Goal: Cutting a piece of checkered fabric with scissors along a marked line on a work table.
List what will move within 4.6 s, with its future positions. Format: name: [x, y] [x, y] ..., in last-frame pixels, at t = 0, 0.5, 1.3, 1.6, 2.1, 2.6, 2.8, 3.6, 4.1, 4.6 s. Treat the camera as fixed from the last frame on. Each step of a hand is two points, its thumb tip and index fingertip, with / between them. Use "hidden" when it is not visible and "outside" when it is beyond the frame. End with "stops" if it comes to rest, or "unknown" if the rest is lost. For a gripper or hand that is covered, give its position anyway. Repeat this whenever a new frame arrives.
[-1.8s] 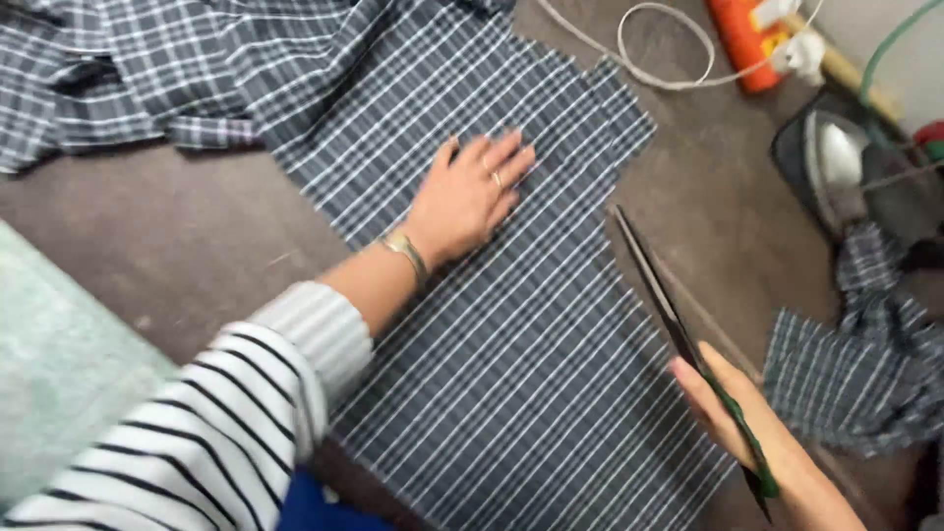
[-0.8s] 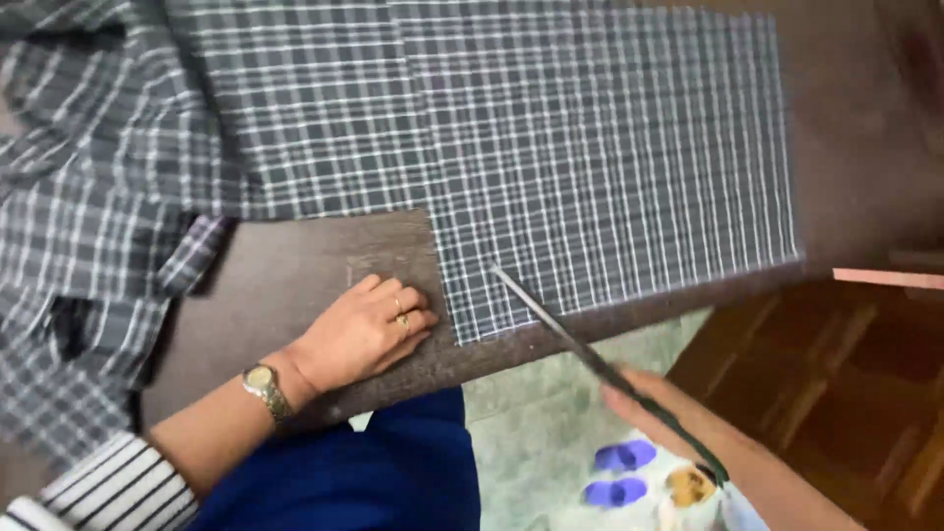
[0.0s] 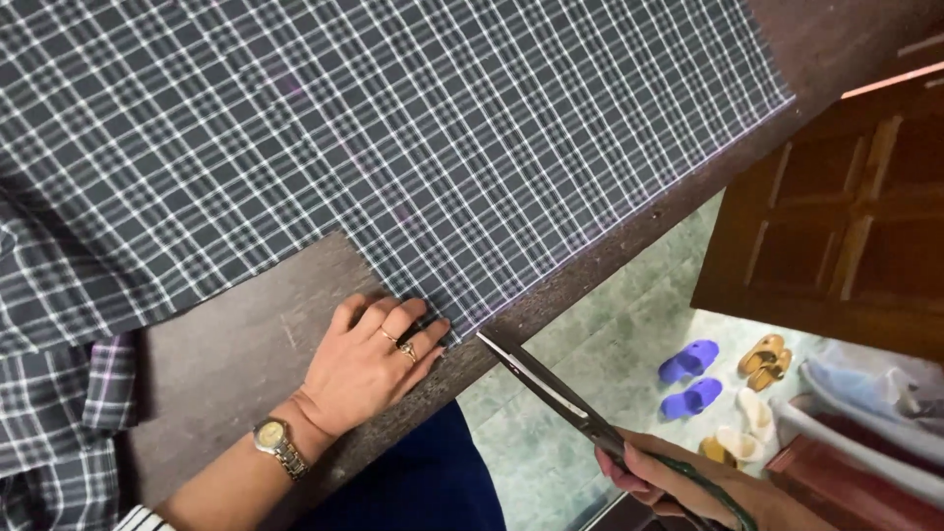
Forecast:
green-handled scissors: [602, 431] [587, 425] [532, 415] [530, 412] [532, 416] [518, 394] [501, 403] [501, 367] [480, 344] [467, 326]
left hand: [441, 350]/[446, 322] [441, 349]/[454, 323] [456, 367]/[435, 336] [450, 357]/[434, 339] [447, 352]/[430, 343] [444, 347]/[421, 355] [444, 350]/[419, 357] [441, 349]/[416, 365] [440, 345]/[417, 361] [443, 348]/[420, 358]
right hand: [622, 446]/[605, 485] [600, 444]/[577, 463] [518, 431]/[527, 461] [518, 432]/[528, 457] [515, 430]/[544, 458] [513, 433]/[501, 399] outside/[497, 409] [492, 378]/[506, 412] [463, 355]/[489, 381] [456, 339]/[473, 368]

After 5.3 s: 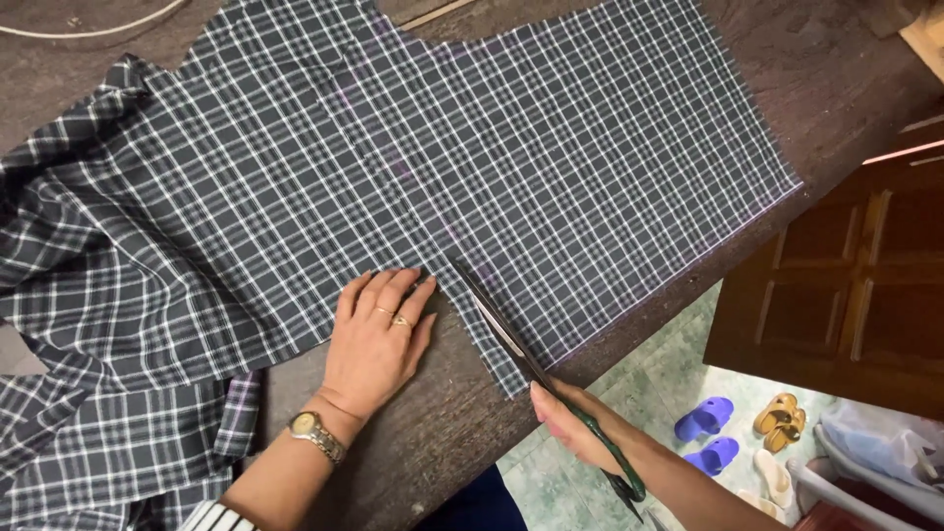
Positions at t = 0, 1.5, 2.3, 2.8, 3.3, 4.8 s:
green-handled scissors: [537, 375] [513, 349] [497, 325] [473, 299] [473, 294] [443, 267]
left hand: [433, 313]/[432, 281] [426, 314]/[420, 285] [401, 278]/[399, 248] [360, 234]/[357, 213] [357, 237]/[353, 212] [346, 233]/[340, 205]
right hand: [535, 388]/[538, 400] [501, 365]/[514, 377] [490, 363]/[473, 343] [430, 331]/[425, 303] [458, 325]/[475, 329] [425, 284]/[463, 321]

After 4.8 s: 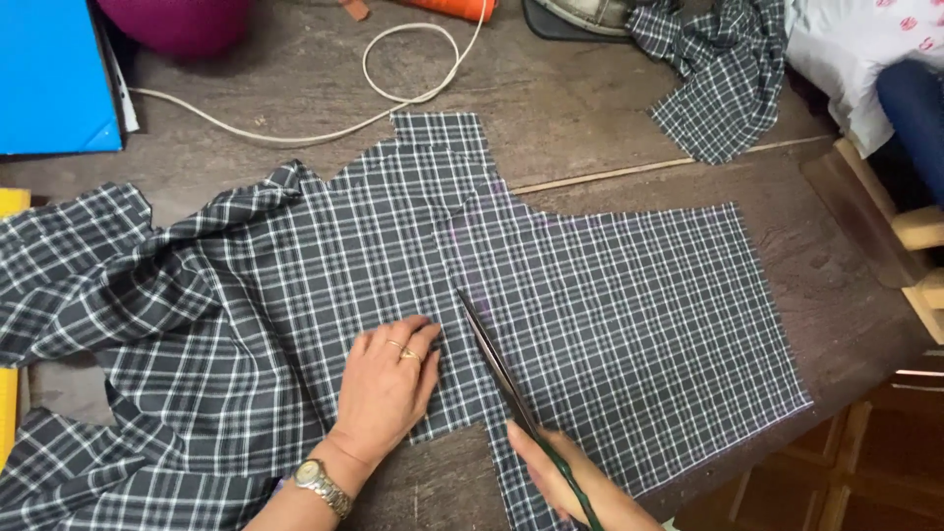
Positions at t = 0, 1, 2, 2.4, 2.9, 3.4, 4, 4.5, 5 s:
green-handled scissors: [521, 412] [504, 363] [488, 342] [487, 342] [594, 463] [626, 404] [618, 376] [595, 410] [571, 447]
narrow checkered fabric strip: hidden hidden hidden hidden [521, 485] [521, 485] [514, 506] outside hidden
left hand: [437, 351]/[437, 323] [408, 312]/[406, 289] [408, 314]/[406, 292] [408, 313]/[409, 290] [418, 321]/[419, 307] [521, 455]/[484, 457] [498, 467]/[487, 471] outside [228, 431]/[229, 417]
right hand: [501, 424]/[528, 472] [485, 373]/[516, 424] [466, 340]/[498, 389] [467, 342]/[502, 381] [593, 462]/[612, 521] [636, 422]/[636, 424] [613, 397]/[653, 385] unknown

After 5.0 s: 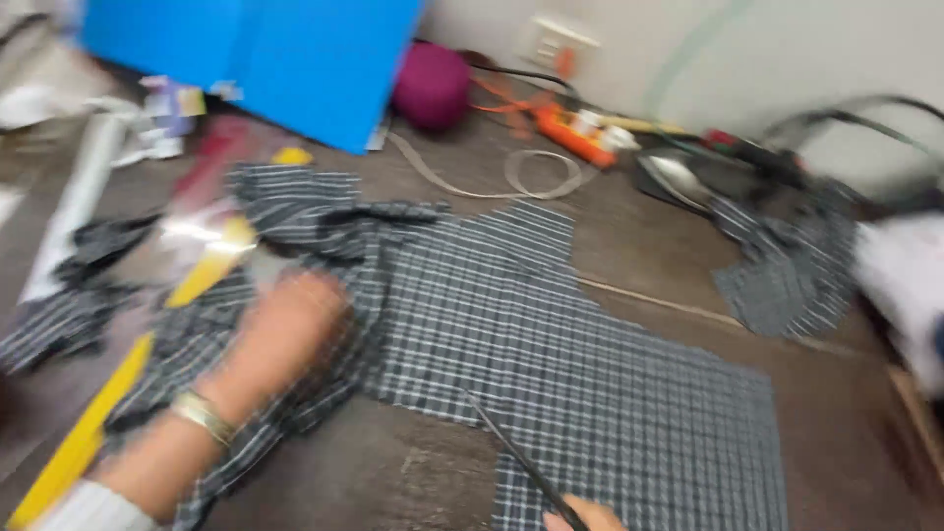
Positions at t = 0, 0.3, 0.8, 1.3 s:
green-handled scissors: [540, 484] [580, 471] [613, 405] [612, 387]
large gray checkered fabric: [354, 295] [354, 295] [350, 294] [339, 278]
left hand: [326, 322]/[331, 314] [477, 349]/[478, 312] [473, 296]/[472, 292] [452, 257]/[449, 249]
right hand: [540, 509]/[544, 524] [575, 490]/[569, 498] [598, 414]/[616, 435] [601, 401]/[624, 418]

